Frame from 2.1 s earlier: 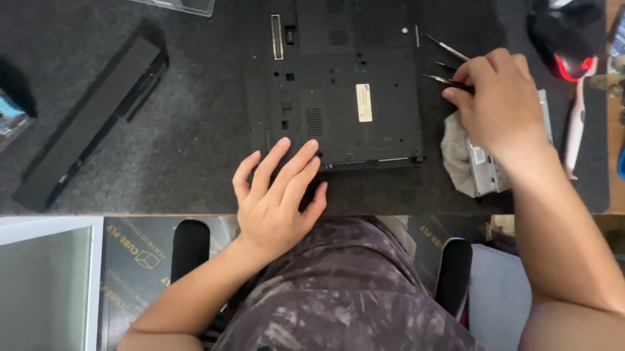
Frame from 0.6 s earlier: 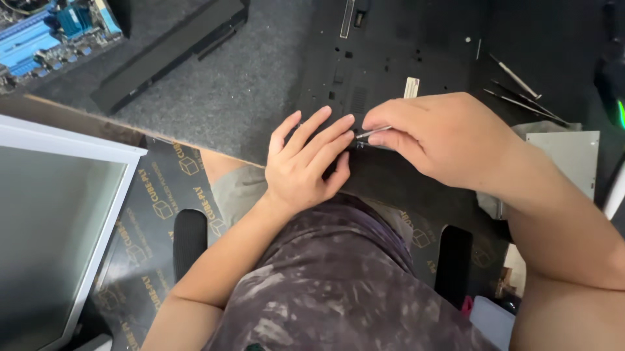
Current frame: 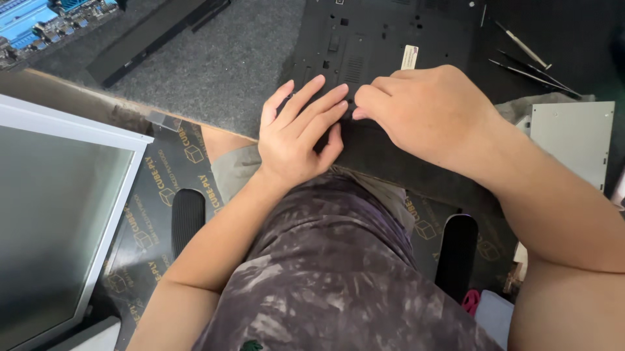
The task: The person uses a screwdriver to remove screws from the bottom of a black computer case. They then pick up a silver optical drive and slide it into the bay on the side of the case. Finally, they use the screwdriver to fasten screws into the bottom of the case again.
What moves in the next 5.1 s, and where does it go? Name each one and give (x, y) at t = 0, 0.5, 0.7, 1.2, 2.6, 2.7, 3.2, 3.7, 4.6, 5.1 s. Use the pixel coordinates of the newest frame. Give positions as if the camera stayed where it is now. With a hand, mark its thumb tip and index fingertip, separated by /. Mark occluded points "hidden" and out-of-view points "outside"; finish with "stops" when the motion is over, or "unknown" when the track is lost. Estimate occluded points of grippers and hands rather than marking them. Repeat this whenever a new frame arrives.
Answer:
right hand: (365, 110)/(389, 118) (368, 112)/(382, 119) (385, 108)/(374, 119) (385, 111)/(377, 120) (353, 109)/(383, 123) (350, 108)/(387, 121) (349, 116)/(386, 116) (351, 117)/(381, 114) (355, 116)/(392, 125) (391, 107)/(409, 116)

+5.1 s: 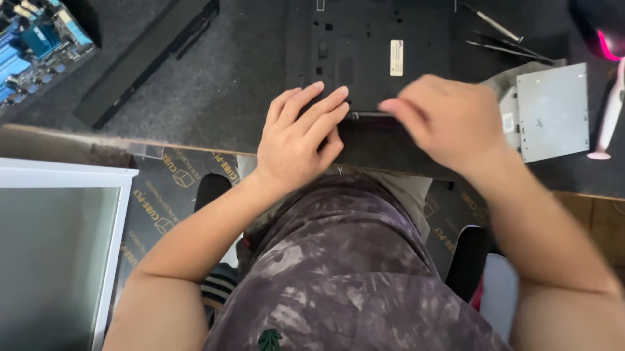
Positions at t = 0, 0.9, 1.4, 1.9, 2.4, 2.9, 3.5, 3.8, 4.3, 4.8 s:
left hand: (329, 121)/(345, 107) (350, 116)/(340, 94) unknown
right hand: (386, 102)/(404, 107) (424, 129)/(426, 131) (426, 135)/(429, 135) (427, 136)/(429, 135) (428, 135)/(430, 133) stops

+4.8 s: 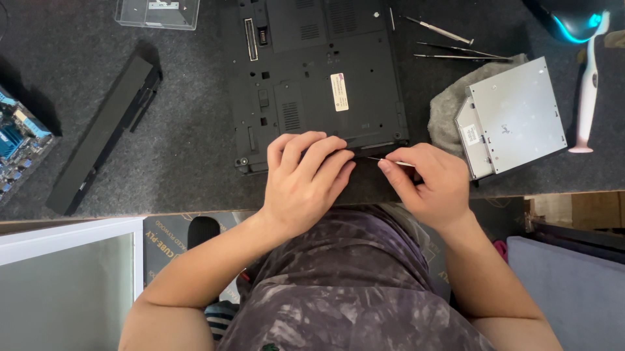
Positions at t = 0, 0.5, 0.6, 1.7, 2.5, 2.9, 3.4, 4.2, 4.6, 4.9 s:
left hand: (356, 159)/(349, 150) (355, 166)/(350, 158) (354, 165)/(351, 155) (352, 165)/(354, 159) (349, 165)/(355, 158) (347, 165)/(355, 158) (347, 166)/(355, 158) (348, 167)/(349, 159) (348, 167)/(348, 159) (345, 167)/(342, 163)

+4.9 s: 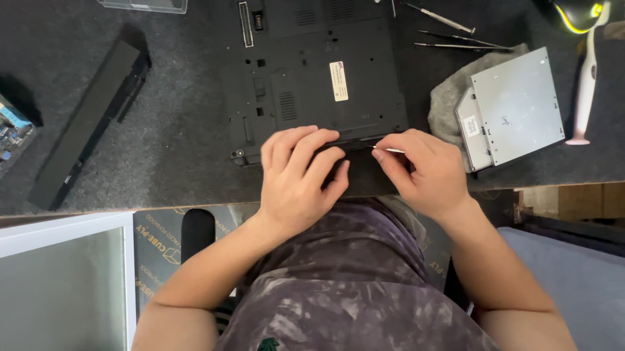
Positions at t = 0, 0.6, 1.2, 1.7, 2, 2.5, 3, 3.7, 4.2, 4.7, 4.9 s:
small silver precision screwdriver: (392, 150) (390, 152) (389, 153) (388, 153) (390, 150) (385, 152) (380, 153) (379, 156) (375, 154) (390, 159) (398, 158)
left hand: (343, 159)/(340, 154) (275, 147)/(270, 148) (280, 148)/(276, 149) (286, 149)/(280, 150) (287, 150)/(282, 151) (284, 149)/(281, 153) (283, 147)/(279, 151) (353, 164)/(351, 147) (353, 160)/(356, 147) (359, 143)/(351, 147) (358, 149)/(350, 150)
right hand: (380, 147)/(379, 148) (378, 143)/(378, 146) (377, 153)/(378, 148) (375, 152)/(378, 147) (380, 149)/(381, 146) (376, 141)/(384, 148) (379, 152)/(379, 152) (378, 155)/(376, 151) (376, 154)/(374, 149) (392, 160)/(393, 154) (395, 160)/(396, 153)

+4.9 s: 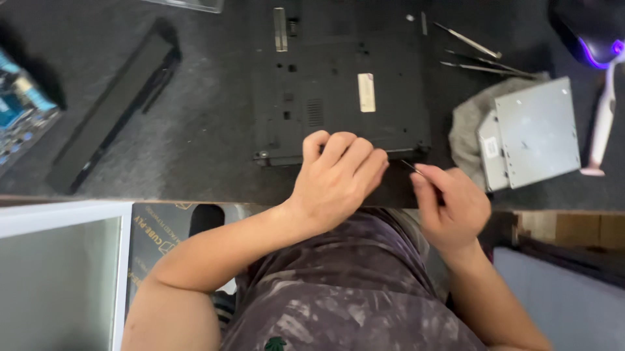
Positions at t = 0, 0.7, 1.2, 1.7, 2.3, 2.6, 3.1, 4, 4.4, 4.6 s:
small silver precision screwdriver: (418, 172) (413, 170) (373, 169) (352, 165) stops
left hand: (385, 159)/(375, 160) outside (323, 173)/(315, 164) (322, 172)/(317, 171) (320, 170)/(314, 171) (320, 171)/(315, 171) (322, 171)/(318, 169) (320, 172)/(310, 168) stops
right hand: (415, 173)/(416, 166) (412, 169)/(414, 165) (369, 165)/(370, 167) (354, 162)/(353, 164) (348, 162)/(352, 167) (352, 168)/(350, 166) (351, 164)/(352, 164) (346, 157)/(359, 168) (352, 165)/(353, 165) (356, 165)/(355, 165)

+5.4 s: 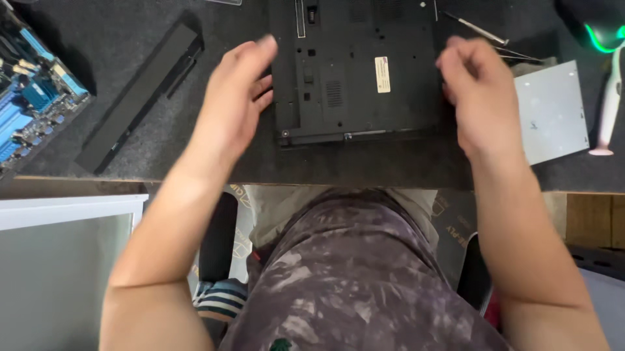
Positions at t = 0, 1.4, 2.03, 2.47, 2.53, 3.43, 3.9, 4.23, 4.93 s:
black laptop: (354, 51) (345, 52) (349, 36) (356, 40) (357, 41) (356, 44) (350, 29) (343, 35) (359, 110)
small silver precision screwdriver: hidden hidden hidden hidden hidden hidden (354, 156) (394, 180) (432, 164)
left hand: (270, 49)/(265, 43) (288, 56)/(262, 48) (275, 3)/outside unknown
right hand: (448, 51)/(445, 63) (433, 55)/(428, 71) outside outside outside/(492, 21) (435, 129)/(427, 139) (332, 166)/(339, 167) (349, 183)/(354, 178) (456, 135)/(447, 139)

